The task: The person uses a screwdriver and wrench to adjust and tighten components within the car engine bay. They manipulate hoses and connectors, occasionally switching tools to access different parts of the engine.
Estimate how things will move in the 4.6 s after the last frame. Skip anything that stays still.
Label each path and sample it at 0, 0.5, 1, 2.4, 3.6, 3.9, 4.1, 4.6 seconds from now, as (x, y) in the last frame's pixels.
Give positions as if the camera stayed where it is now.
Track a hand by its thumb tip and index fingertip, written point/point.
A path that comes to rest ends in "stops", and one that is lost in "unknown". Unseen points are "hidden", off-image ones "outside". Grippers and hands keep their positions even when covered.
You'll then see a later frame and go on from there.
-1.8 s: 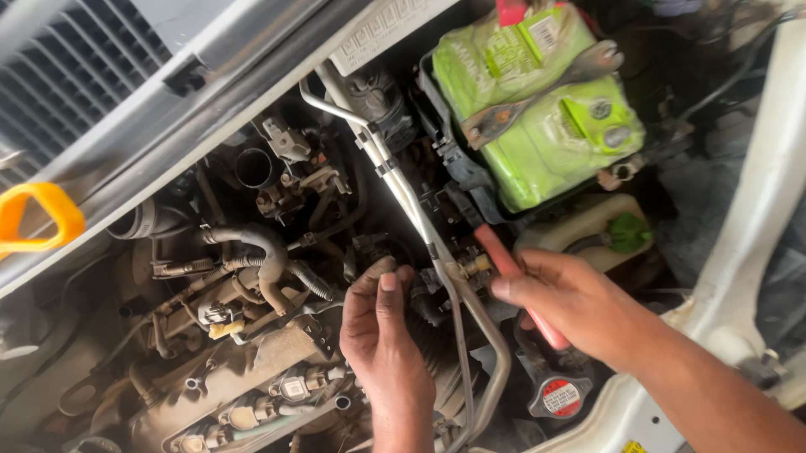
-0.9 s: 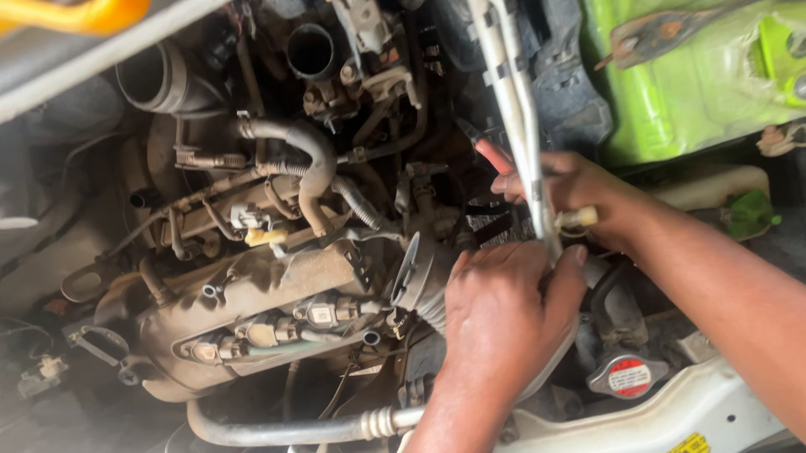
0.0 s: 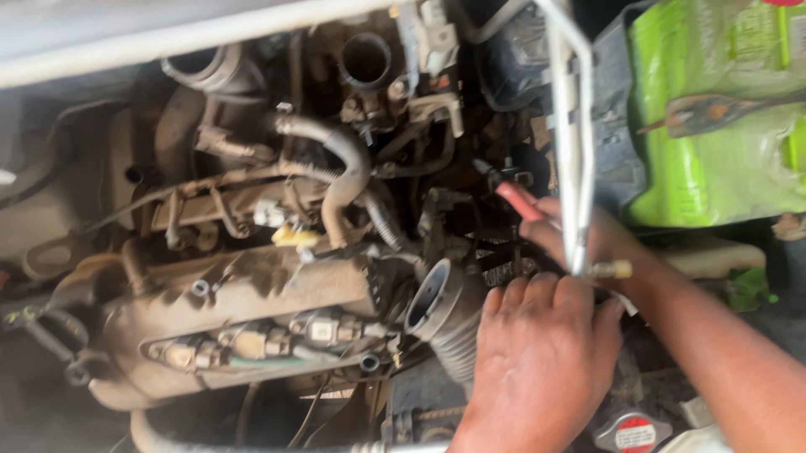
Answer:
red-handled pliers: (514, 196) (519, 163) (567, 152) (513, 122) (623, 237) (658, 237) (591, 343) (451, 387)
left hand: (610, 311)/(573, 310) (602, 316)/(570, 316) (596, 314)/(565, 320) (596, 314)/(557, 314) (547, 262)/(534, 239) (549, 266)/(535, 245) (577, 308)/(575, 275) (407, 255)/(425, 291)
right hand: (524, 226)/(518, 216) (522, 225)/(534, 211) (532, 219)/(533, 152) (499, 201)/(510, 170) (643, 267)/(608, 244) (695, 292)/(678, 284) (573, 406)/(579, 329) unknown

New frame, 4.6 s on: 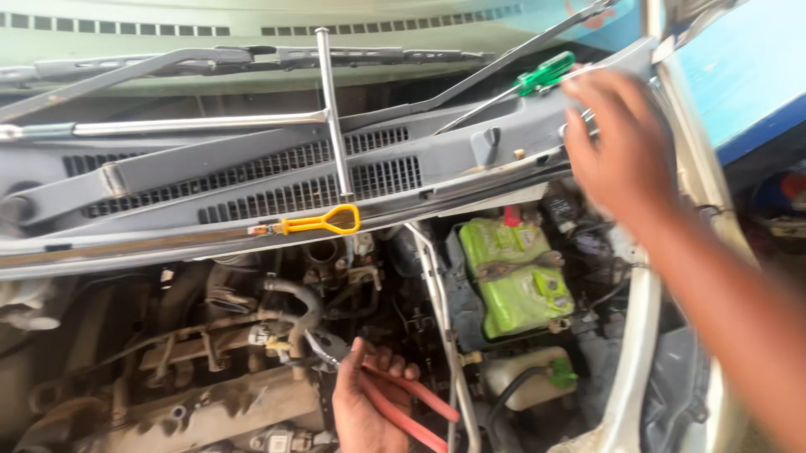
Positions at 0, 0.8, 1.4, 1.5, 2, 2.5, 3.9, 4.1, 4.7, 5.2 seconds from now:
red-handled pliers: (378, 388) (372, 368) (410, 342) (422, 341) (417, 324) stops
green-handled screwdriver: (519, 87) (500, 259) (491, 335) (486, 342) (433, 299) (423, 292) (421, 288) (421, 290) (407, 305) (400, 317)
small steel socket: hidden hidden (376, 306) (375, 299) (401, 294) (387, 291) (385, 291) (383, 290) (373, 293) (369, 296)
left hand: (357, 340)/(367, 360) (362, 331)/(368, 350) (397, 301)/(403, 306) (399, 291)/(408, 300) (419, 286)/(424, 286) (408, 279)/(411, 279) (407, 279)/(409, 276) (405, 277)/(407, 279) (396, 281)/(397, 284) (394, 286)/(398, 289)

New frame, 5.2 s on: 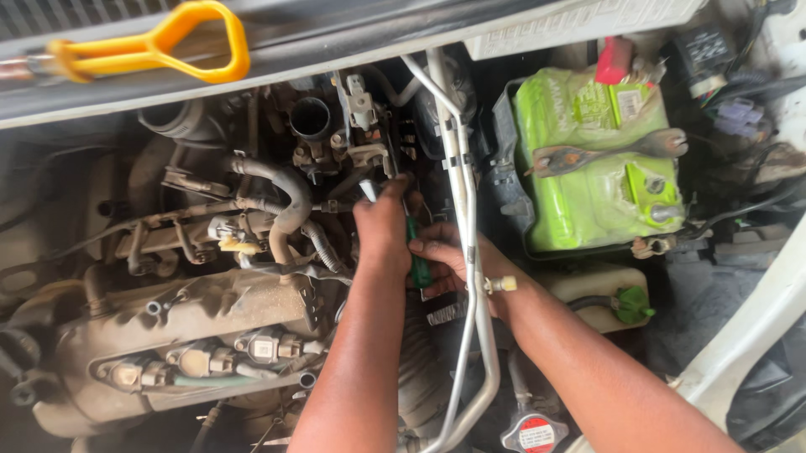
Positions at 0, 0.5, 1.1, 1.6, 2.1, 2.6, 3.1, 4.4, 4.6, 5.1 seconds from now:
red-handled pliers: (424, 240) (424, 240) (424, 240) (424, 240) (418, 206) (414, 179) (410, 156) stops
green-handled screwdriver: (409, 220) (485, 249) outside hidden hidden hidden hidden hidden hidden hidden
small steel socket: (369, 190) (388, 269) (382, 287) (319, 290) (370, 256) (417, 183) hidden hidden hidden hidden
left hand: (404, 177)/(410, 181) (402, 230)/(404, 222) (386, 241)/(423, 240) (310, 251)/(362, 237) (372, 214)/(380, 201) (446, 176)/(444, 212) (424, 181)/(414, 169) (416, 176)/(409, 166) stops
right hand: (415, 244)/(418, 242) (491, 270)/(488, 244) outside outside (519, 297)/(502, 284) (439, 247)/(439, 239) (430, 203)/(426, 173) (414, 212)/(426, 155) (417, 199)/(424, 155) (430, 179)/(424, 163)

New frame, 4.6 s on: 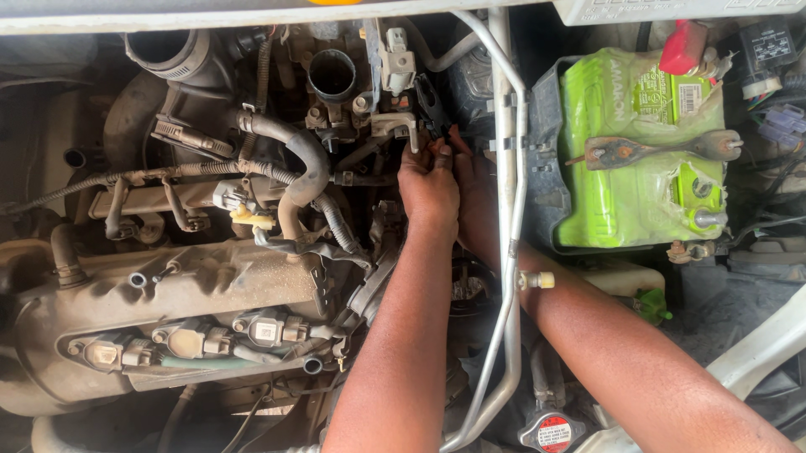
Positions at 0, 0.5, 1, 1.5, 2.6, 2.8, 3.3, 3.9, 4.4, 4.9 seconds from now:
red-handled pliers: (438, 122) (440, 126) (442, 154) (443, 154) (442, 158) (444, 156) (450, 151) (445, 159) (440, 155) (438, 176)
left hand: (446, 148)/(435, 135) (445, 150)/(439, 140) (410, 148)/(397, 134) (400, 141)/(391, 130) (415, 148)/(421, 139) (438, 144)/(444, 153) (459, 154)/(439, 131) (422, 163)/(353, 145) (403, 179)/(376, 149) (370, 185)/(357, 178)
right hand: (444, 173)/(457, 127) (461, 153)/(452, 136) (438, 203)/(453, 148) (449, 194)/(455, 148) (451, 181)/(456, 153) (452, 189)/(463, 141) (451, 193)/(462, 139) (450, 196)/(443, 149) (447, 198)/(440, 151) (459, 222)/(439, 186)

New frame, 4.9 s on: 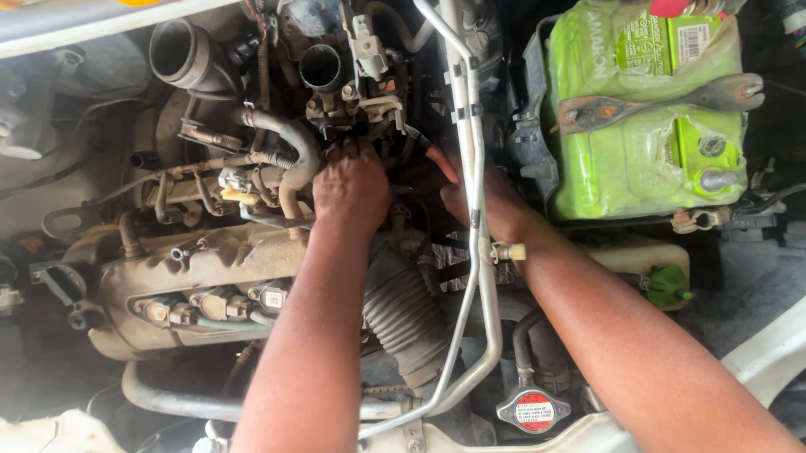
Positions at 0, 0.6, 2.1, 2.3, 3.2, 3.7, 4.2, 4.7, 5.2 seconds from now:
red-handled pliers: (436, 156) (439, 156) (426, 160) (428, 161) (457, 141) (445, 127) (426, 117) (434, 122) (438, 126)
left hand: (367, 171)/(361, 165) (380, 157)/(369, 148) (390, 157)/(368, 157) (392, 153)/(369, 151) (375, 143)/(370, 153) (388, 153)/(385, 163) (405, 153)/(392, 160) (404, 152)/(391, 162) (399, 156)/(394, 161)
right hand: (453, 200)/(437, 165) (455, 196)/(437, 155) (442, 183)/(421, 162) (444, 192)/(424, 165) (460, 175)/(456, 146) (443, 159)/(446, 115) (436, 165)/(437, 135) (445, 171)/(441, 116) (448, 174)/(442, 116)

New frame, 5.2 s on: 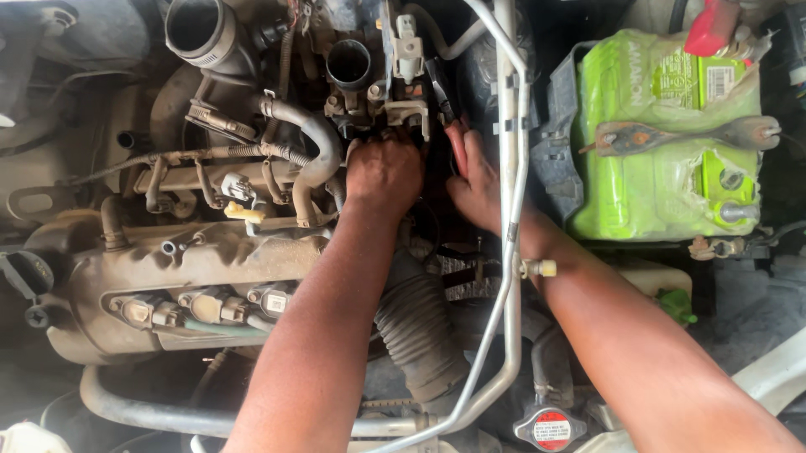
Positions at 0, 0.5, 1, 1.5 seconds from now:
right hand: (458, 181)/(460, 122) (451, 182)/(457, 124) (451, 171)/(497, 125) (453, 171)/(466, 131)

